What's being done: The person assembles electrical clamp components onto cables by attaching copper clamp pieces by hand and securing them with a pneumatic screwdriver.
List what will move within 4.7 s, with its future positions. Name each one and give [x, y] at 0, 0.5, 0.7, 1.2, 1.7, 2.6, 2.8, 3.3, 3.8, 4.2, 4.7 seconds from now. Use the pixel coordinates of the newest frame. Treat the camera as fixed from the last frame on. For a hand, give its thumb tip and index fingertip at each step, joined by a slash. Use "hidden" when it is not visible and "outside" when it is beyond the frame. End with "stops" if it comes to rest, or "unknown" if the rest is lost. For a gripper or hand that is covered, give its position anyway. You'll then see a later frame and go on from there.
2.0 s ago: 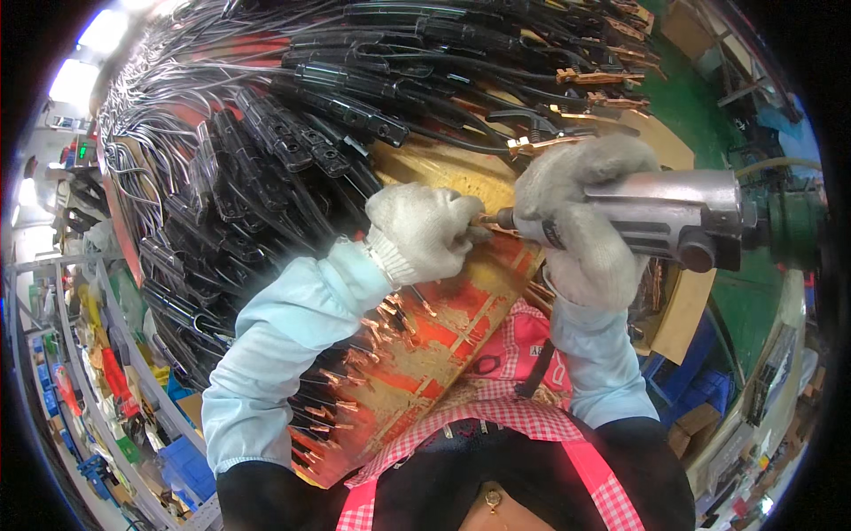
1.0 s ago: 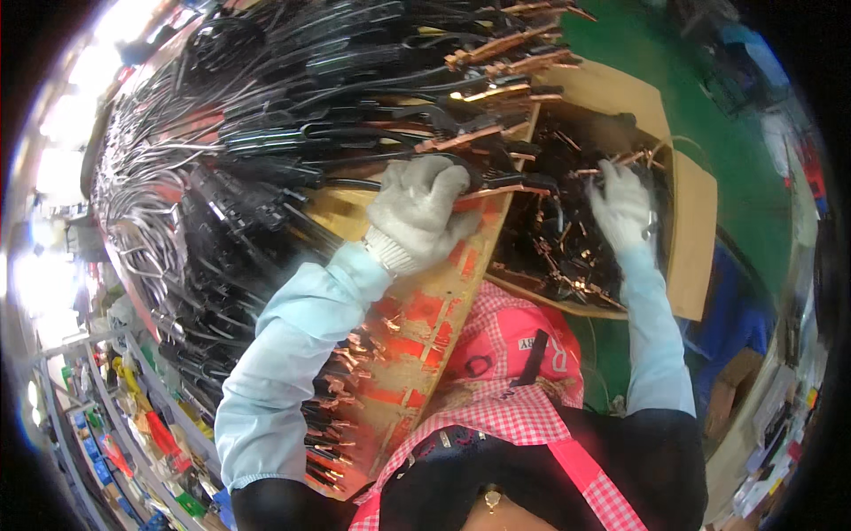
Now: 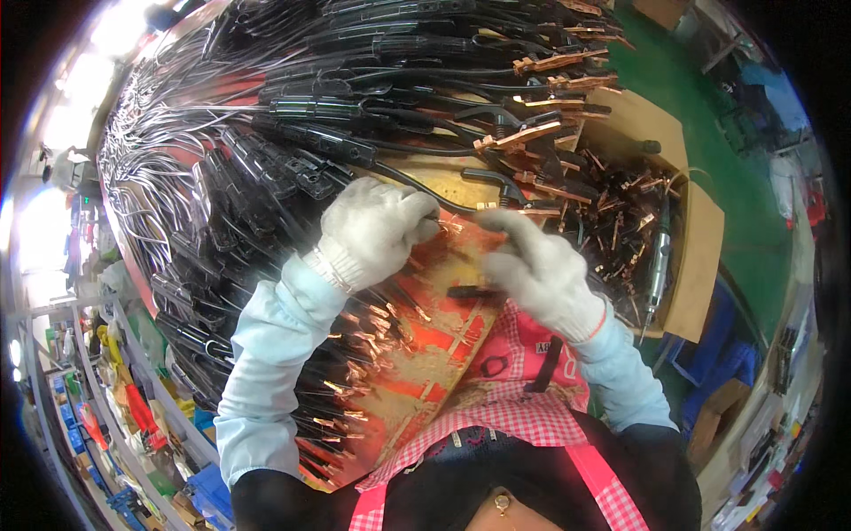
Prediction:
silver pneumatic screwdriver: [660, 263] [660, 263] [660, 263] [660, 263] [660, 263] [660, 263] [660, 263] [655, 258] [649, 252] [594, 155] [511, 171]
copper clamp with black lever: [481, 288] [453, 284] [503, 279] [485, 299] [474, 241] [444, 243] [440, 239] [479, 245] [487, 236] stops
black cable with copper tip: [436, 220] [439, 227] [456, 228] [449, 239] [452, 233] [423, 240] [425, 238] [434, 235] [444, 227] [448, 223] [453, 228]
left hand: [419, 226]/[423, 211] [414, 230]/[420, 223] [418, 235]/[420, 229] [438, 247]/[437, 232] [439, 242]/[447, 226] [414, 248]/[411, 237] [411, 248]/[408, 239] [431, 258]/[433, 221] [448, 246]/[450, 221] [455, 236]/[450, 212] [454, 244]/[448, 221]
right hand: [480, 269]/[486, 234] [464, 258]/[458, 240] [500, 257]/[504, 238] [488, 261]/[491, 243] [469, 260]/[471, 227] [454, 257]/[451, 231] [448, 255]/[442, 225] [586, 225]/[613, 189] [658, 218]/[646, 219] [607, 135]/[554, 101] [525, 165]/[518, 109]

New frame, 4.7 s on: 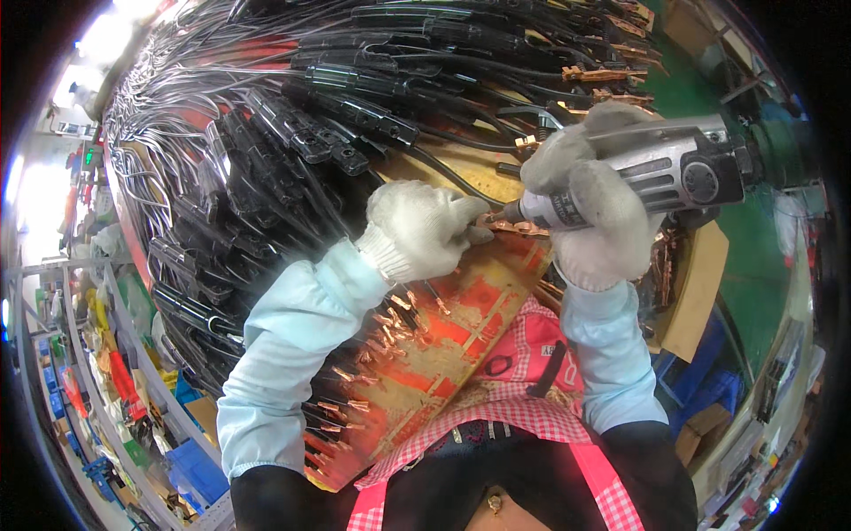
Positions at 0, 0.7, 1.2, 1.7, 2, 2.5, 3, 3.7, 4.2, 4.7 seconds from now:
silver pneumatic screwdriver: [645, 179] [571, 185] [730, 213] [678, 264] [667, 278] stops
copper clamp with black lever: [516, 227] [512, 233] [518, 233] [569, 167] [573, 174] [554, 199] stops
copper clamp with black lever: hidden hidden hidden hidden hidden hidden [519, 245] [518, 272] [489, 238] [478, 238]
black cable with copper tip: [479, 220] [482, 227] [477, 220] [523, 166] [521, 166] [493, 193] stops
black cable with copper tip: hidden hidden hidden hidden hidden [429, 232] [451, 197] [475, 219] [469, 228] [467, 223]
left hand: [480, 237]/[476, 213] [463, 236]/[473, 221] [475, 232]/[474, 217] [533, 188]/[524, 145] [521, 190]/[516, 142] [418, 221]/[416, 213] [431, 207]/[431, 194] [465, 224]/[468, 211] [458, 230]/[462, 222] [459, 233]/[454, 234]
right hand: [586, 170]/[580, 115] [559, 194]/[577, 139] [624, 155]/[606, 125] [658, 270]/[672, 264] [586, 235]/[582, 221] [638, 233]/[634, 222] [519, 266]/[529, 228] [529, 238]/[530, 220] [480, 255]/[490, 221] [482, 254]/[479, 224]

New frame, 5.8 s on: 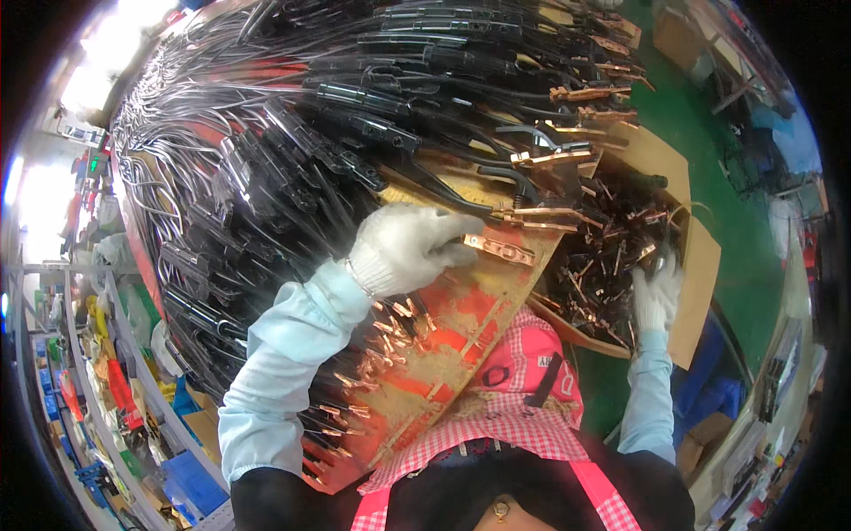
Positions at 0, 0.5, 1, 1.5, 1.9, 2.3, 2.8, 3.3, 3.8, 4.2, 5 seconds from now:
silver pneumatic screwdriver: [660, 263] [643, 261] [591, 176] [529, 173] [432, 191] [448, 278] [668, 267] [657, 290] stops
copper clamp with black lever: [499, 248] [497, 238] [495, 242] [490, 245] [489, 247] [500, 245] [537, 188] [537, 196] stops
copper clamp with black lever: hidden hidden hidden hidden hidden hidden hidden hidden [587, 263] [595, 272] [482, 255]
black cable with copper tip: [459, 239] [456, 233] [457, 240] [461, 242] [464, 241] [463, 233] [490, 193] [474, 203] stops
black cable with copper tip: hidden hidden hidden hidden hidden hidden hidden hidden [419, 261] [455, 247] [460, 252]
left hand: [463, 257]/[467, 225] [466, 248]/[468, 223] [456, 251]/[457, 232] [454, 254]/[457, 235] [454, 257]/[454, 241] [459, 251]/[461, 231] [500, 207]/[496, 171] [465, 191]/[452, 144] [399, 224]/[401, 222] [433, 247]/[436, 238] [447, 255]/[452, 249]
right hand: [639, 268]/[670, 244] [664, 230]/[649, 219] [580, 170]/[542, 153] [528, 197]/[555, 142] [511, 215]/[536, 155] [547, 182]/[542, 156] [645, 283]/[657, 281] [563, 233]/[559, 220] [597, 280]/[603, 253] [604, 276]/[581, 271] [489, 273]/[491, 248]

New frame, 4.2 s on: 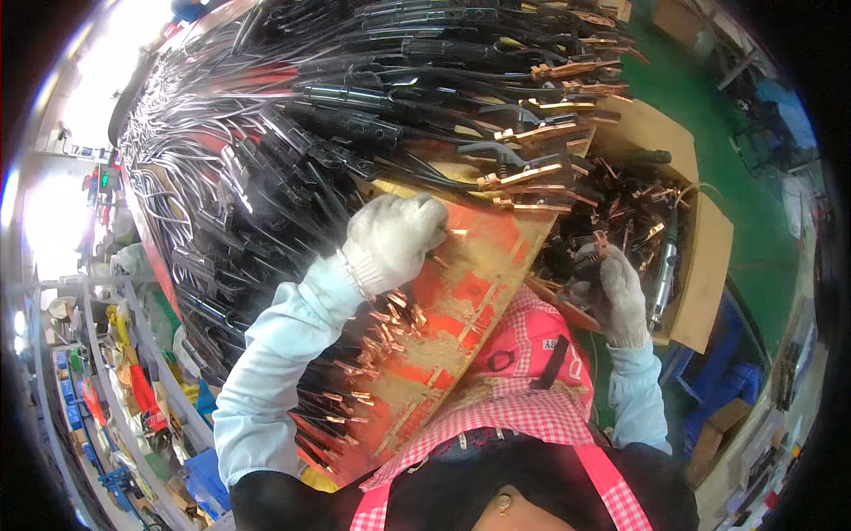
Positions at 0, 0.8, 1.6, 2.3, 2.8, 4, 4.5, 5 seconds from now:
silver pneumatic screwdriver: [664, 272] [664, 272] [664, 272] [650, 272] [564, 147] [570, 153] [674, 265] [664, 286]
copper clamp with black lever: [597, 252] [475, 238] [450, 232] [487, 230] [485, 234] [488, 238] [539, 130] [537, 152]
black cable with copper tip: [449, 232] [452, 236] [437, 232] [445, 227] [445, 232] [449, 233] [490, 143] [481, 162]
left hand: [428, 234]/[431, 225] [439, 240]/[444, 234] [424, 244]/[419, 232] [451, 241]/[454, 216] [443, 243]/[443, 221] [445, 240]/[444, 227] [513, 162]/[492, 121] [424, 154]/[423, 124]
right hand: [606, 256]/[583, 251] [484, 257]/[483, 231] [453, 251]/[453, 227] [661, 239]/[652, 243] [507, 162]/[500, 127] [508, 164]/[509, 122] [652, 287]/[672, 281] [567, 265]/[587, 258]

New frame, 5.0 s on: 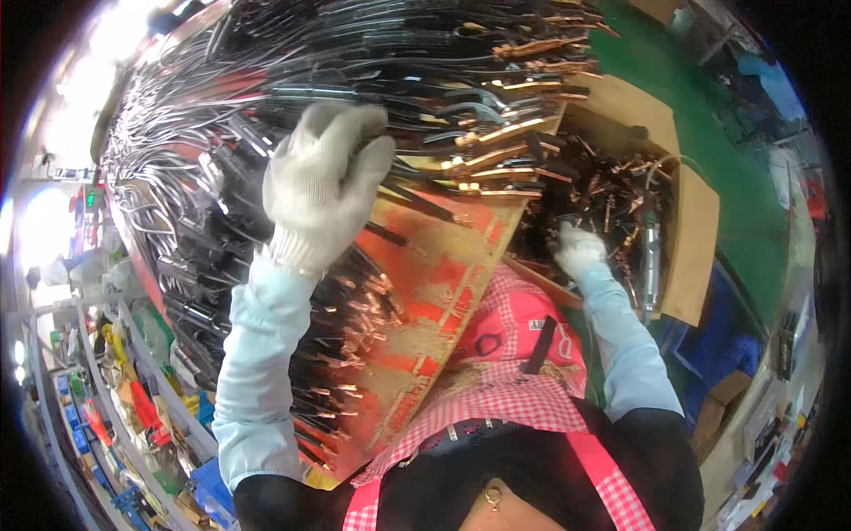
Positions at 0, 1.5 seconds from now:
left hand: [383, 144]/[381, 116] [423, 247]/[421, 250]
right hand: [549, 246]/[568, 237] [456, 253]/[448, 225]

